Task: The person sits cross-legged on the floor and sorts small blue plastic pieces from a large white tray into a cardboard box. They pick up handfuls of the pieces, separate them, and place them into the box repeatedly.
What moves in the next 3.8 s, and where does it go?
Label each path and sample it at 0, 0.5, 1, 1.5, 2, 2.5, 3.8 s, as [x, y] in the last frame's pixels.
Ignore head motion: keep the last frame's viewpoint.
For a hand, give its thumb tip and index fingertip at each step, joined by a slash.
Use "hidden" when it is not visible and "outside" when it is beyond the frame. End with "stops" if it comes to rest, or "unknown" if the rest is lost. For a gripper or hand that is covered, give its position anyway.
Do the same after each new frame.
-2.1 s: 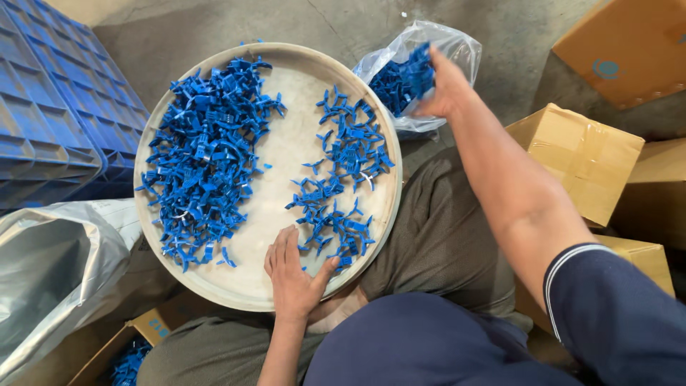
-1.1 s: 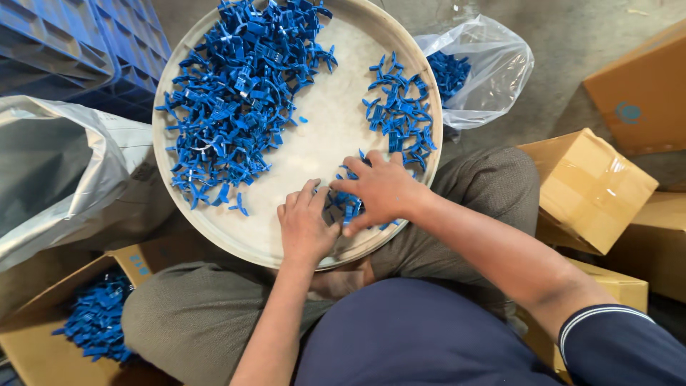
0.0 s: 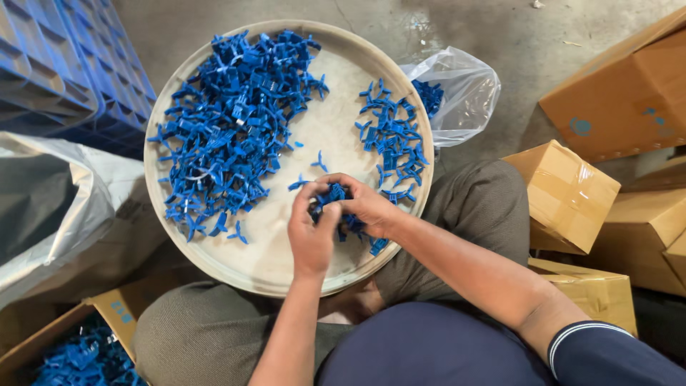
handful of blue plastic pieces: [332, 200] [408, 148] hidden hidden hidden hidden hidden
handful of blue plastic pieces: [386, 116] [386, 116] [386, 116] [385, 122] [350, 164] [359, 143] hidden
left hand: [336, 206]/[322, 184] [311, 212]/[291, 196] [322, 218]/[290, 194] [343, 225]/[306, 190] [356, 228]/[320, 187] [356, 228]/[319, 188] [369, 246]/[336, 185]
right hand: [329, 209]/[320, 185] [408, 153]/[402, 129] [451, 68]/[456, 72] [350, 148]/[353, 96] [338, 188]/[330, 163] [353, 157]/[349, 145] [361, 214]/[352, 197]

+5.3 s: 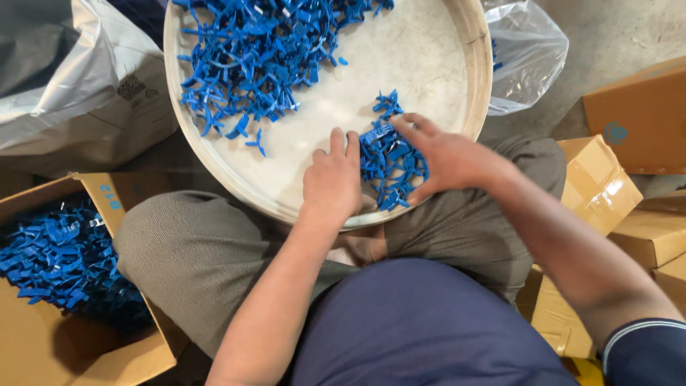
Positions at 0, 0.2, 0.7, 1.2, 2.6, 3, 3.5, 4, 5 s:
handful of blue plastic pieces: [390, 161] [387, 164] [371, 139] [375, 158] hidden hidden hidden hidden hidden
handful of blue plastic pieces: hidden hidden hidden hidden [343, 139] [343, 139] [359, 148] [368, 163] [348, 151]
left hand: [366, 203]/[350, 131] [361, 195]/[360, 139] [363, 162]/[356, 117] [414, 181]/[417, 137] [354, 215]/[317, 156] [359, 192]/[300, 136] [361, 180]/[312, 127] [369, 212]/[338, 160] [340, 157]/[338, 136]
right hand: [416, 201]/[394, 115] [405, 198]/[382, 135] [391, 157]/[377, 114] [397, 120]/[369, 122] [517, 40]/[518, 40] [342, 109]/[350, 71] [353, 148]/[354, 130] [392, 196]/[354, 124] [359, 167]/[349, 132]

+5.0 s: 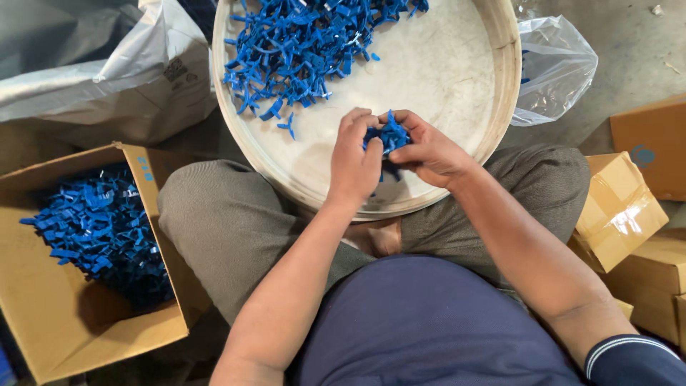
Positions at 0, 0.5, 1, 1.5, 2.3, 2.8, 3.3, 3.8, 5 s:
handful of blue plastic pieces: [388, 136] [420, 122] [556, 71] hidden hidden hidden hidden hidden hidden
few blue plastic pieces: hidden hidden [388, 163] [388, 163] [386, 163] [510, 104] hidden hidden hidden
left hand: [377, 143]/[378, 123] [431, 180]/[451, 147] [403, 189]/[368, 129] [359, 141]/[345, 104] [333, 126]/[318, 108] [352, 152]/[339, 132] [325, 154]/[309, 133] [309, 117]/[292, 92] [338, 121]/[323, 86]
right hand: [394, 154]/[387, 120] [432, 102]/[408, 111] [606, 46]/[569, 44] [458, 106]/[463, 85] [386, 168]/[375, 155] [518, 110]/[510, 93] [416, 89]/[426, 63] [387, 16]/outside outside

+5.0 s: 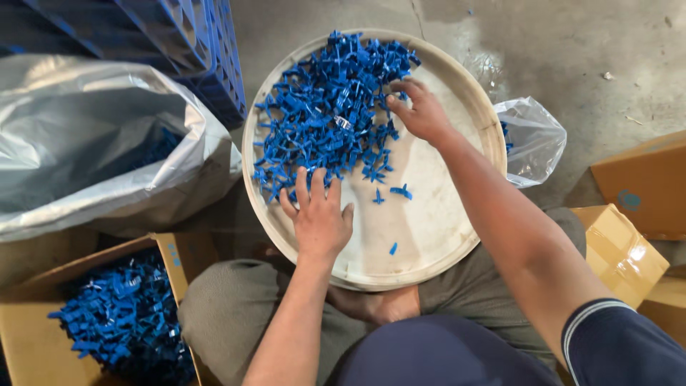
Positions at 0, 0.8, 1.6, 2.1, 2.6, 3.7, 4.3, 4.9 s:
small bunch of blue plastic pieces: hidden hidden hidden [323, 212] hidden [335, 241] [323, 240] [323, 241]
left hand: [350, 207]/[337, 180] [369, 221]/[355, 188] [343, 217]/[338, 210] [334, 210]/[323, 213] [337, 216]/[327, 217] [332, 223]/[334, 222] [315, 224]/[319, 218] [314, 225]/[317, 221]
right hand: [387, 98]/[388, 83] [391, 201]/[386, 183] [401, 224]/[400, 210] [381, 203]/[366, 187] [428, 183]/[424, 171] [371, 203]/[369, 196] [370, 208]/[368, 202] [366, 214]/[353, 201]

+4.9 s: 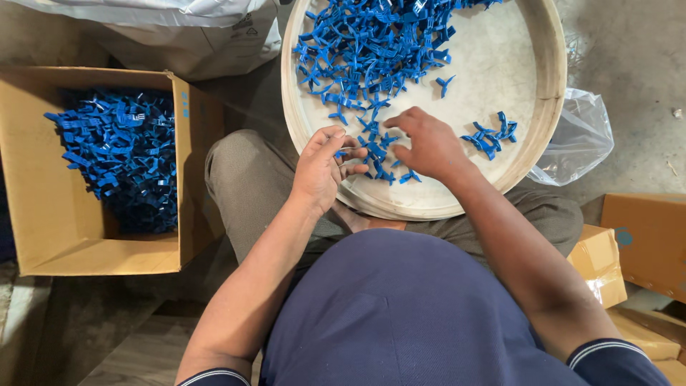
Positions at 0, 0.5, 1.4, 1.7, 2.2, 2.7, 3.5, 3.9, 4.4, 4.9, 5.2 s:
small bunch of blue plastic pieces: [339, 155] [338, 154] [330, 158] [336, 145] [327, 159] [332, 161] [398, 163] [395, 153] [389, 163] [383, 172] [391, 173]
tangled blue plastic pieces: hidden hidden hidden hidden hidden [397, 141] [421, 165] [440, 158] [420, 167] [434, 159] [413, 168]
left hand: [338, 134]/[341, 133] [336, 135]/[340, 134] [329, 138]/[333, 137] [326, 123]/[337, 123] [330, 136]/[333, 138] [336, 135]/[337, 145] [413, 155]/[413, 166] [416, 158]/[409, 147] [419, 163]/[409, 162] [390, 152]/[394, 153] [394, 141]/[411, 156]
right hand: [393, 148]/[385, 128] [393, 147]/[391, 134] [365, 130]/[372, 127] [367, 141]/[366, 129] [358, 126]/[354, 100] [403, 140]/[395, 134] [419, 170]/[420, 156] [447, 165]/[445, 154] [426, 167]/[421, 163] [435, 169]/[426, 144] [402, 178]/[406, 153]

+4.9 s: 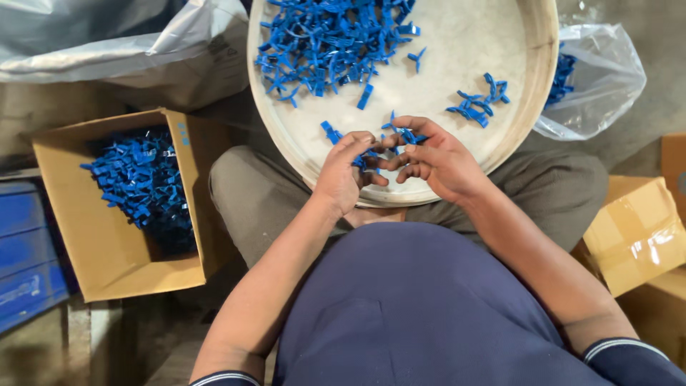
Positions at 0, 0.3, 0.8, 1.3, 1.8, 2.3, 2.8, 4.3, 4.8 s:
small bunch of blue plastic pieces: [361, 162] [367, 162] [357, 165] [300, 158] [297, 143] [300, 135] hidden [307, 160] [301, 157]
tangled blue plastic pieces: [407, 139] [385, 154] [454, 110] hidden hidden hidden hidden hidden hidden
left hand: [363, 141]/[370, 140] [361, 129]/[387, 140] [361, 141]/[363, 138] [302, 129]/[298, 127] [299, 115]/[297, 114] [319, 121]/[318, 123] [392, 156]/[381, 167] [306, 137]/[300, 135] [297, 129]/[300, 131]
right hand: [409, 150]/[397, 125] [376, 166]/[374, 139] [443, 115]/[439, 99] [431, 127]/[433, 101] [413, 129]/[411, 110] [412, 139]/[418, 132] [397, 179]/[403, 172] [332, 126]/[333, 121] [358, 137]/[351, 132]

